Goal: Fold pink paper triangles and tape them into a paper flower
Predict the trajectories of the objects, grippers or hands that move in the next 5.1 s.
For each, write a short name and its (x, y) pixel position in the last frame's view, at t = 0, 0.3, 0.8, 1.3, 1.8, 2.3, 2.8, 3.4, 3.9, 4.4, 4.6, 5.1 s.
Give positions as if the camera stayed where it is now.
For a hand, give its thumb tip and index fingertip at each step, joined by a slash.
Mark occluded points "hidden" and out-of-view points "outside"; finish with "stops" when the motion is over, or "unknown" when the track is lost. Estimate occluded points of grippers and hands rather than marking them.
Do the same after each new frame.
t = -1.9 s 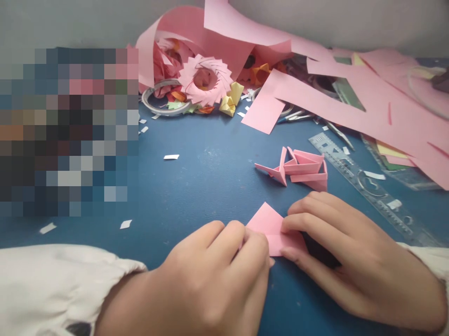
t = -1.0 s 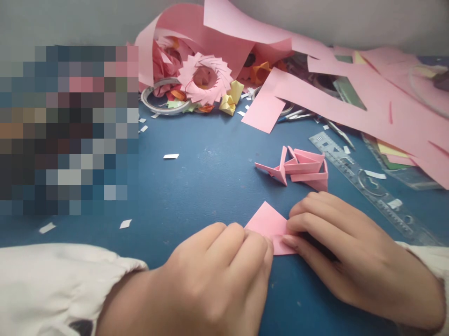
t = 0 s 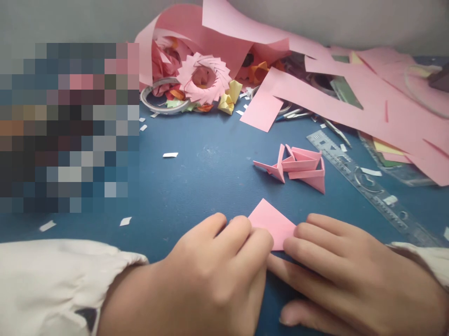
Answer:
left hand: (252, 265)/(247, 279) (255, 259)/(254, 267) (258, 265)/(253, 266) (246, 242)/(238, 266) (242, 232)/(233, 264) (247, 237)/(237, 255) (248, 266)/(239, 276) (238, 266)/(237, 269) (260, 272)/(269, 247) (265, 281)/(272, 250) (264, 266)/(265, 246) (267, 288)/(264, 264)
right hand: (283, 316)/(265, 260) (288, 330)/(284, 277) (285, 273)/(292, 259) (291, 233)/(295, 245) (290, 225)/(297, 236) (287, 225)/(301, 238) (296, 255)/(279, 254) (295, 262)/(312, 280) (301, 245)/(297, 244) (295, 233)/(286, 242) (293, 224)/(286, 232) (290, 258)/(297, 264)

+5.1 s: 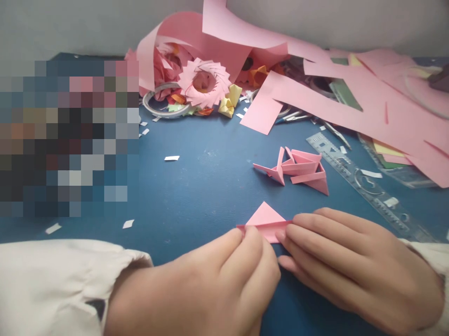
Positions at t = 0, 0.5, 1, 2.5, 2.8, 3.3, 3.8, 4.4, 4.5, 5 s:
pink paper triangle: (266, 223) (267, 224) (271, 224) (270, 223) (271, 226) (273, 225) (288, 256) (287, 259) (287, 264) (286, 287)
left hand: (267, 290)/(264, 266) (260, 289)/(270, 263) (266, 279)/(265, 257) (266, 271)/(268, 246) (255, 277)/(255, 259) (254, 274)/(263, 244) (271, 251)/(263, 276) (281, 235)/(272, 266) (278, 239)/(275, 266) (280, 265)/(269, 310)
right hand: (290, 261)/(297, 266) (295, 268)/(288, 270) (292, 221)/(289, 226) (304, 255)/(281, 249) (326, 293)/(298, 274) (310, 259)/(316, 281) (300, 237)/(311, 265) (324, 265)/(302, 279) (312, 264)/(304, 287) (285, 275)/(296, 306)

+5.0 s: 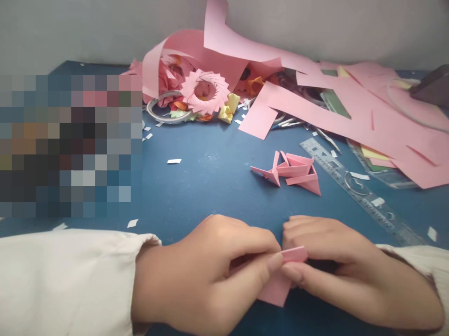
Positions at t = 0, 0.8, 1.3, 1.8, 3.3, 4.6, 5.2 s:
pink paper triangle: (281, 277) (289, 222) (264, 213) (261, 214) (260, 213) (260, 212) (265, 214)
left hand: (275, 256)/(265, 298) (253, 227)/(254, 245) (231, 220)/(238, 220) (233, 239)/(249, 212) (235, 242)/(243, 240) (236, 247)/(245, 230) (250, 256)/(253, 233)
right hand: (280, 266)/(290, 295) (287, 229)/(299, 244) (288, 216)/(294, 226) (292, 224)/(282, 215) (292, 233)/(278, 223) (293, 231)/(282, 222) (287, 225)/(277, 220)

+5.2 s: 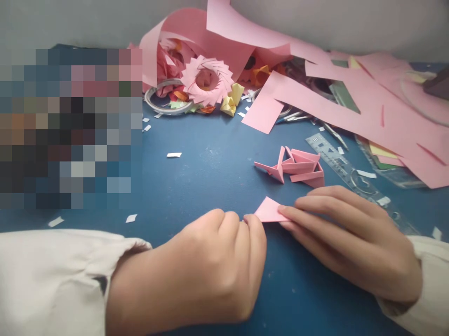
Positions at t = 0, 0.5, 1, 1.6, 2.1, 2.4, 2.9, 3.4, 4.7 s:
pink paper triangle: (269, 211) (320, 231) (304, 249) (312, 236) (286, 240) (291, 221) (297, 219) (298, 226) (297, 234)
left hand: (253, 254)/(256, 230) (302, 245)/(297, 291) (288, 238)/(299, 277) (293, 253)/(300, 283) (311, 250)/(294, 271) (286, 230)/(293, 241) (292, 230)/(307, 226) (289, 231)/(310, 240) (273, 245)/(267, 260)
right hand: (292, 223)/(281, 218) (301, 229)/(317, 261) (318, 253)/(286, 235) (306, 237)/(296, 250) (302, 256)/(280, 216) (298, 223)/(296, 222) (308, 219)/(307, 221) (305, 229)/(320, 241) (292, 241)/(308, 247)

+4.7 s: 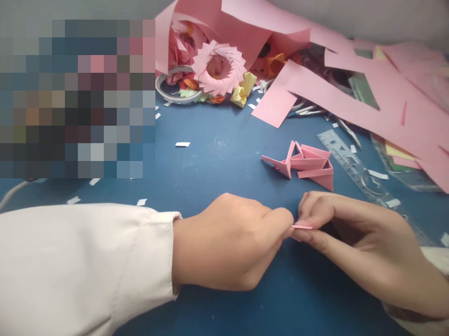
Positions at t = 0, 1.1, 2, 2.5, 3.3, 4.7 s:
pink paper triangle: (301, 226) (296, 223) (284, 162) (289, 169) (282, 212) (263, 219)
folded pink paper petal: (318, 175) (318, 175) hidden hidden (312, 222) (304, 217)
left hand: (276, 235)/(269, 248) (283, 221)/(276, 236) (280, 163)/(276, 184) (307, 193)/(267, 230) (304, 222)/(262, 221) (235, 109)/(232, 111)
right hand: (295, 232)/(310, 238) (303, 228)/(303, 243) (310, 176)/(312, 151) (312, 180)/(309, 166) (328, 220)/(309, 232) (327, 224)/(300, 221)

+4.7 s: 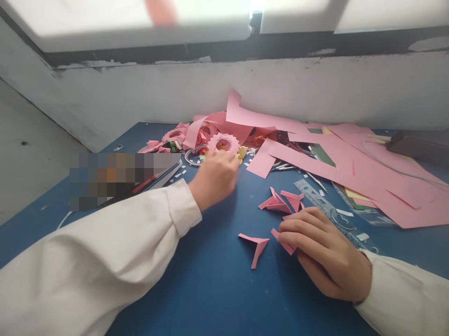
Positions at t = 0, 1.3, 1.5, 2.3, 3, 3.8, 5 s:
folded pink paper petal: (284, 241) (287, 225) (287, 226) (291, 219) (295, 212) stops
thin white tape roll: hidden (275, 141) (274, 129) (255, 179) (277, 212) (288, 221) (272, 207)
long cut pink paper sheet: (302, 159) (297, 148) (295, 145) (288, 145) stops
left hand: (236, 170)/(235, 170) (281, 128)/(276, 137) (284, 110)/(292, 108) (260, 174)/(254, 194) (289, 245)/(268, 245) (284, 249)/(278, 248) (281, 239)/(274, 234)
right hand: (299, 245)/(278, 241) (293, 228)/(278, 220) (296, 231)/(280, 222) (287, 221)/(279, 208) (287, 219)/(299, 193) (302, 210)/(295, 202) (298, 219)/(293, 192)

